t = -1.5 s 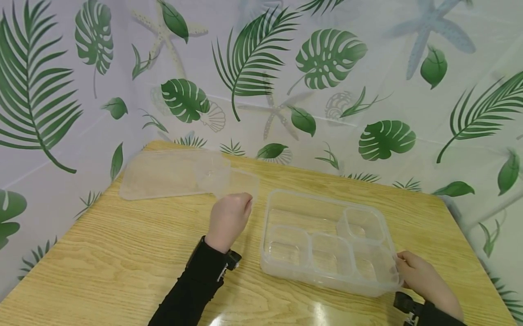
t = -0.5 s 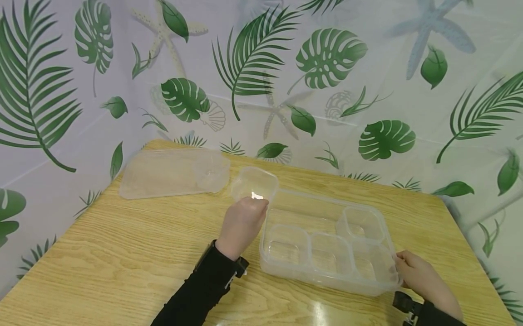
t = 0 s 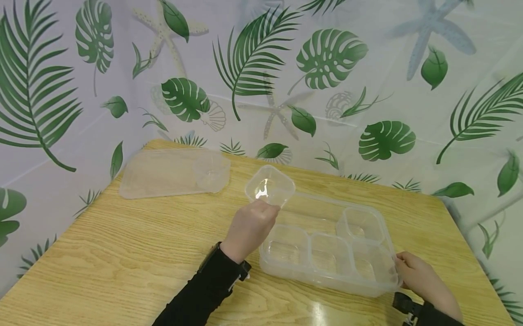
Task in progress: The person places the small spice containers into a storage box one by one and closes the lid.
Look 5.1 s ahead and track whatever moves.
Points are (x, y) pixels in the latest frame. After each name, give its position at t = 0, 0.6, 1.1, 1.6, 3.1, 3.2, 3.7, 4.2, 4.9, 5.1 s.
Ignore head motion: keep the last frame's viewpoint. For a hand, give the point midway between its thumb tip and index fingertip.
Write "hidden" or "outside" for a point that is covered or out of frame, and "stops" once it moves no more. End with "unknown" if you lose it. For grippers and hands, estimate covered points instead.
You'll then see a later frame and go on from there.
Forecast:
small clear plastic container: (270, 187) (280, 193) (285, 197) (291, 200) (287, 210) stops
left hand: (283, 208) (290, 214) (292, 217) (293, 218) (285, 216) (284, 216) (283, 217) stops

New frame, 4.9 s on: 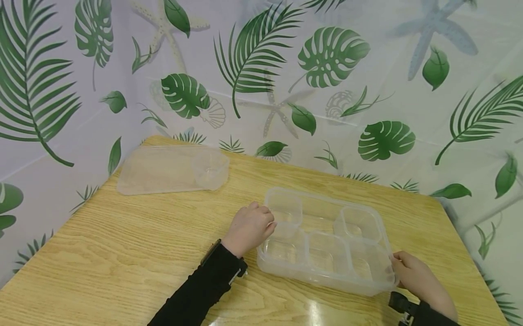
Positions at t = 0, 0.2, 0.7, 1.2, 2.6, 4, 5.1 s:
small clear plastic container: (212, 168) (212, 168) (212, 168) (212, 168) (212, 168) (213, 169) (222, 176)
left hand: (280, 218) (280, 219) (281, 219) (281, 220) (254, 189) (233, 184) (232, 190)

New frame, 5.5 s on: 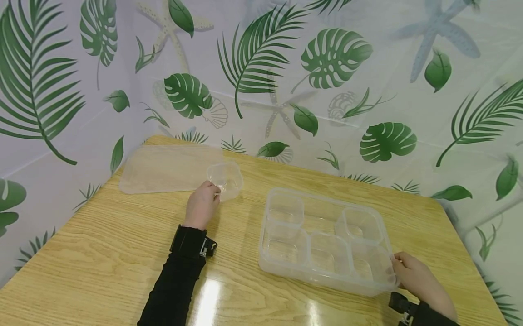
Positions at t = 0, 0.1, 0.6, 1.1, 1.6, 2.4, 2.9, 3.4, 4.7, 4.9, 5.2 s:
small clear plastic container: (226, 180) (226, 180) (227, 183) (231, 178) (239, 171) (276, 178) (293, 188) (304, 197) (327, 214) stops
left hand: (231, 192) (232, 192) (233, 191) (234, 188) (241, 183) (270, 193) (286, 201) (295, 208) (311, 222) (312, 222) (315, 222)

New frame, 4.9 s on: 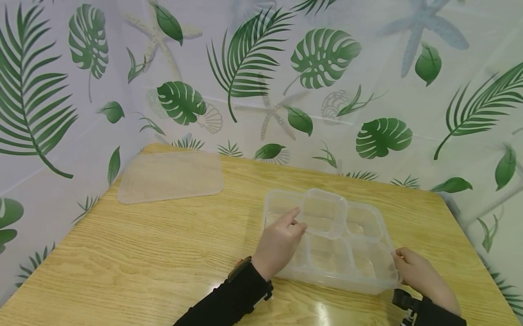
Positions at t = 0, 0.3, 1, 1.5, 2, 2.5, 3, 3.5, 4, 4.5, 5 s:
left hand: (309, 223) (312, 222) (319, 220) (318, 224) (317, 230) (317, 232) (317, 231) (293, 203) (246, 185) (230, 190) (222, 196)

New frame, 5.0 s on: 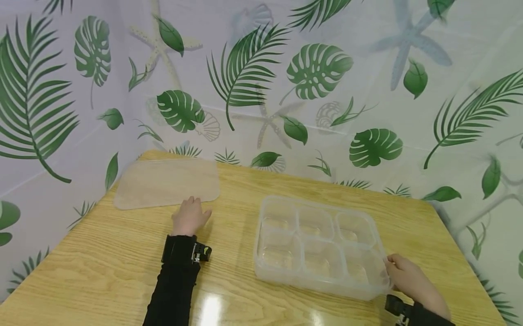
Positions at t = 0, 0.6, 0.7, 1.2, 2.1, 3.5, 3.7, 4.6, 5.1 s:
translucent rectangular box lid: (168, 182) (168, 182) (168, 182) (169, 182) (175, 196) (183, 187) (188, 184) (210, 154) (218, 138)
left hand: (218, 201) (216, 205) (217, 206) (215, 205) (213, 215) (223, 193) (222, 186) (214, 175) (218, 177)
right hand: (381, 251) (382, 251) (382, 251) (382, 251) (382, 251) (380, 251) (379, 251) (384, 249) (400, 234)

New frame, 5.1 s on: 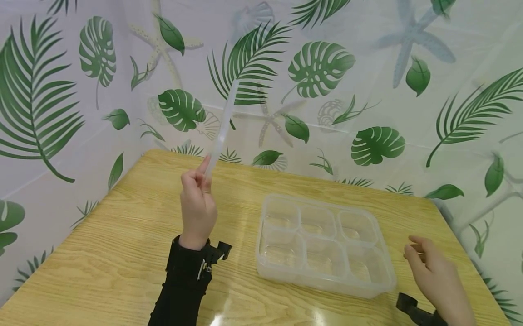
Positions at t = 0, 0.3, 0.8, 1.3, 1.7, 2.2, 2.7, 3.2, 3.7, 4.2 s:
translucent rectangular box lid: (220, 138) (226, 132) (240, 139) (272, 154) (279, 164) (284, 168) (296, 171) (313, 183) (327, 221) (325, 234)
left hand: (220, 177) (222, 188) (233, 197) (242, 203) (243, 201) (242, 204) (245, 200) (254, 181) (266, 190) (271, 207)
right hand: (402, 233) (403, 223) (381, 215) (366, 212) (363, 210) (360, 207) (372, 207) (387, 209) (397, 220) (385, 232)

